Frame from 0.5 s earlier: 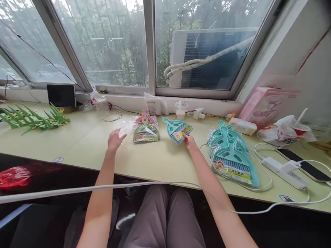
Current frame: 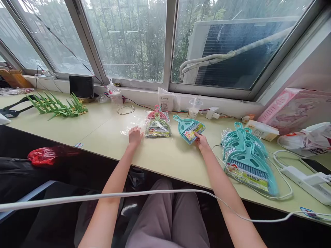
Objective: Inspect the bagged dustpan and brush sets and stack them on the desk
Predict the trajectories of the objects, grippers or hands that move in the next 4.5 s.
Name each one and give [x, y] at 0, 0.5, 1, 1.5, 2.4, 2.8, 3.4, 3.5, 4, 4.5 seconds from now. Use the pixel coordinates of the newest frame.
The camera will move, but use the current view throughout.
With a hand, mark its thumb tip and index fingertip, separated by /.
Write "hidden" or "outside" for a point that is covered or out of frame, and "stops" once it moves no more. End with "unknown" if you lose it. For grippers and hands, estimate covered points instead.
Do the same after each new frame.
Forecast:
teal dustpan and brush set with label: [190, 130] [184, 129] [185, 131] [189, 129] [192, 123] [189, 123] [193, 123] stops
clear plastic bag: [132, 127] [158, 113] [160, 119] [183, 119] [193, 123] [190, 122] [194, 123] stops
left hand: [141, 132]/[141, 128] [160, 121]/[161, 117] [165, 122]/[165, 122] [179, 125]/[182, 120] [189, 129]/[188, 126] [189, 130]/[183, 121] [193, 138]/[188, 126] [191, 131]/[189, 126] [192, 135]/[193, 126] [192, 134]/[189, 130]
right hand: [194, 132]/[194, 132] [190, 131]/[189, 130] [190, 132]/[191, 131] [190, 130]/[192, 129] [193, 129]/[195, 128] [193, 130]/[193, 128] [197, 126]/[197, 127] stops

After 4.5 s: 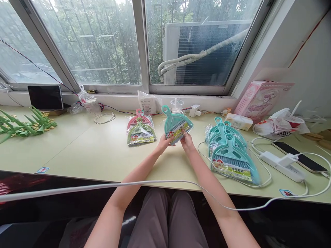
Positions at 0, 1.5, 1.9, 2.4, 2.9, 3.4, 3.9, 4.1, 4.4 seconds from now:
teal dustpan and brush set with label: [177, 126] [162, 125] [168, 129] [171, 128] [171, 127] [171, 128] [169, 131] [162, 141] [149, 154]
clear plastic bag: [177, 126] [162, 125] [168, 129] [171, 128] [171, 127] [171, 128] [169, 131] [162, 141] [149, 154]
left hand: [176, 137]/[174, 133] [155, 132]/[155, 130] [163, 138]/[162, 135] [167, 137]/[166, 133] [169, 138]/[165, 125] [166, 137]/[162, 123] [157, 136]/[148, 127] [151, 148]/[149, 142] [139, 162]/[135, 159]
right hand: [181, 128]/[181, 129] [175, 130]/[175, 131] [177, 129]/[178, 130] [181, 128]/[179, 130] [181, 128]/[180, 129] [179, 131]/[179, 125] [177, 137]/[179, 134] [172, 149]/[176, 143] [162, 157]/[162, 150]

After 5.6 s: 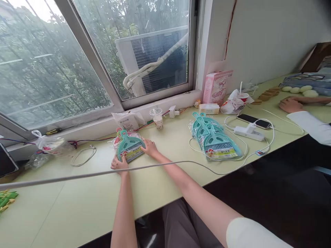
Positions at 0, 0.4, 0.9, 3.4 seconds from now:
teal dustpan and brush set with label: [130, 146] [134, 156] stops
clear plastic bag: [130, 146] [134, 156] stops
teal dustpan: [219, 144] [219, 144] [218, 144] [143, 139]
small teal hand brush: [218, 142] [218, 142] [216, 142] [145, 140]
yellow printed label card: [221, 152] [221, 152] [220, 153] [159, 153]
clear plastic bag: [219, 145] [219, 145] [218, 145] [145, 138]
left hand: [123, 155]/[115, 154] [129, 160]/[121, 156] [157, 158]/[162, 154] [137, 144]/[137, 142]
right hand: [141, 146]/[142, 137] [167, 163]/[160, 158] [224, 136]/[224, 134] [157, 153]/[157, 151]

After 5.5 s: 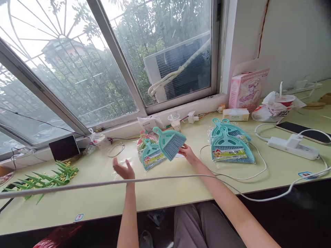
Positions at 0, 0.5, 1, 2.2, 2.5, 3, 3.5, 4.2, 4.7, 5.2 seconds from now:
teal dustpan: [170, 142] [170, 140] [179, 146] [180, 160] [181, 160] [175, 152] [177, 155] [174, 151] [165, 145] [167, 145]
small teal hand brush: [172, 143] [172, 139] [181, 142] [206, 156] [205, 155] [199, 162] [178, 157] [175, 153] [167, 147] [168, 147]
yellow printed label card: [179, 156] [179, 156] hidden hidden hidden hidden hidden hidden [176, 192] [207, 173]
left hand: [128, 158]/[118, 158] [170, 146]/[168, 141] [177, 150]/[176, 144] [172, 152]/[174, 151] [171, 152]/[172, 150] [167, 149]/[167, 147] [173, 151]/[174, 147] [165, 148]/[165, 146] [157, 147]/[159, 148] [159, 148]/[161, 148]
right hand: [178, 147]/[178, 144] [183, 143]/[186, 138] [179, 145]/[179, 144] [204, 150]/[205, 152] [207, 146]/[206, 144] [194, 151]/[194, 151] [177, 145]/[177, 140] [183, 143]/[180, 142] [194, 206]/[185, 189] [204, 162]/[199, 165]

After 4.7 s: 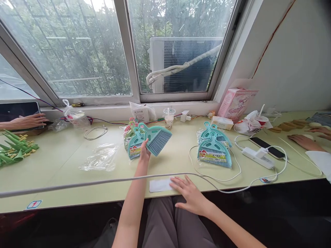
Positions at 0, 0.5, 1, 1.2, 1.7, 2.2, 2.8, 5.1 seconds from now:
teal dustpan: [156, 138] [157, 138] [158, 138] [162, 138] [165, 140] stops
small teal hand brush: [157, 140] [159, 140] [160, 140] [165, 140] stops
yellow printed label card: [161, 185] [198, 169] [184, 149] [182, 146] [173, 142] [170, 142] [173, 143] [171, 141]
left hand: [148, 138]/[148, 139] [150, 140]/[150, 139] [150, 138]/[154, 138] [157, 140]/[158, 137] [165, 144]/[160, 137] [167, 151]/[161, 139] [168, 151]/[162, 141] unknown
right hand: [176, 199]/[169, 183] [196, 159]/[189, 162] [184, 157]/[185, 157] [179, 152]/[182, 150] [170, 146]/[176, 149] [172, 145]/[175, 146] [177, 139]/[178, 140] [171, 142]/[171, 140]

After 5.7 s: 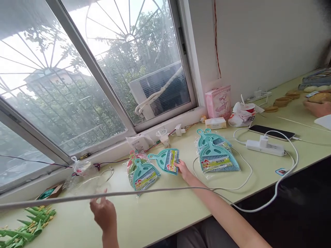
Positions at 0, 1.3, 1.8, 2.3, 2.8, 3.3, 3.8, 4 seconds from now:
clear plastic bag: [94, 187] [140, 160] [138, 160] [137, 161] [144, 159] [148, 156] [151, 158] [149, 159]
left hand: [106, 196]/[109, 188] [148, 171]/[149, 161] [144, 172]/[145, 163] [140, 169]/[140, 165] [149, 172]/[149, 165] [154, 169]/[150, 158] [163, 167]/[162, 159] [151, 167]/[140, 167]
right hand: [172, 162]/[173, 160] [175, 158]/[175, 154] [173, 161]/[172, 156] [175, 158]/[174, 153] [175, 160]/[175, 156] [172, 161]/[174, 156] [169, 163]/[171, 160] [171, 162]/[173, 159]

